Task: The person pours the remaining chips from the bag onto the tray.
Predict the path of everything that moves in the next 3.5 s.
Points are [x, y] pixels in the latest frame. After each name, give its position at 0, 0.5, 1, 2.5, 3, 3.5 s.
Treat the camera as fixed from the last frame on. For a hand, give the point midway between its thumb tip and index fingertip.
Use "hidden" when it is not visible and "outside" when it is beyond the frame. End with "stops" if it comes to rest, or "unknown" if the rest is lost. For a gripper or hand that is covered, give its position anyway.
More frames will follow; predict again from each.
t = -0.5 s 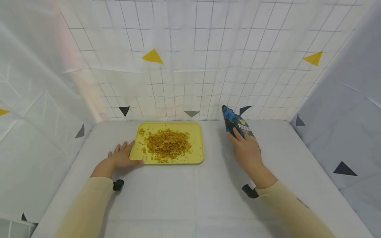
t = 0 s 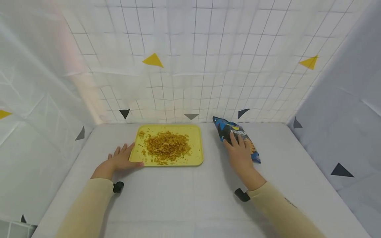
blue chip bag: [236, 138] [234, 140] [233, 141] [228, 142] stops
right hand: [231, 146] [225, 148] [227, 144] [223, 145] [223, 145] [227, 144]

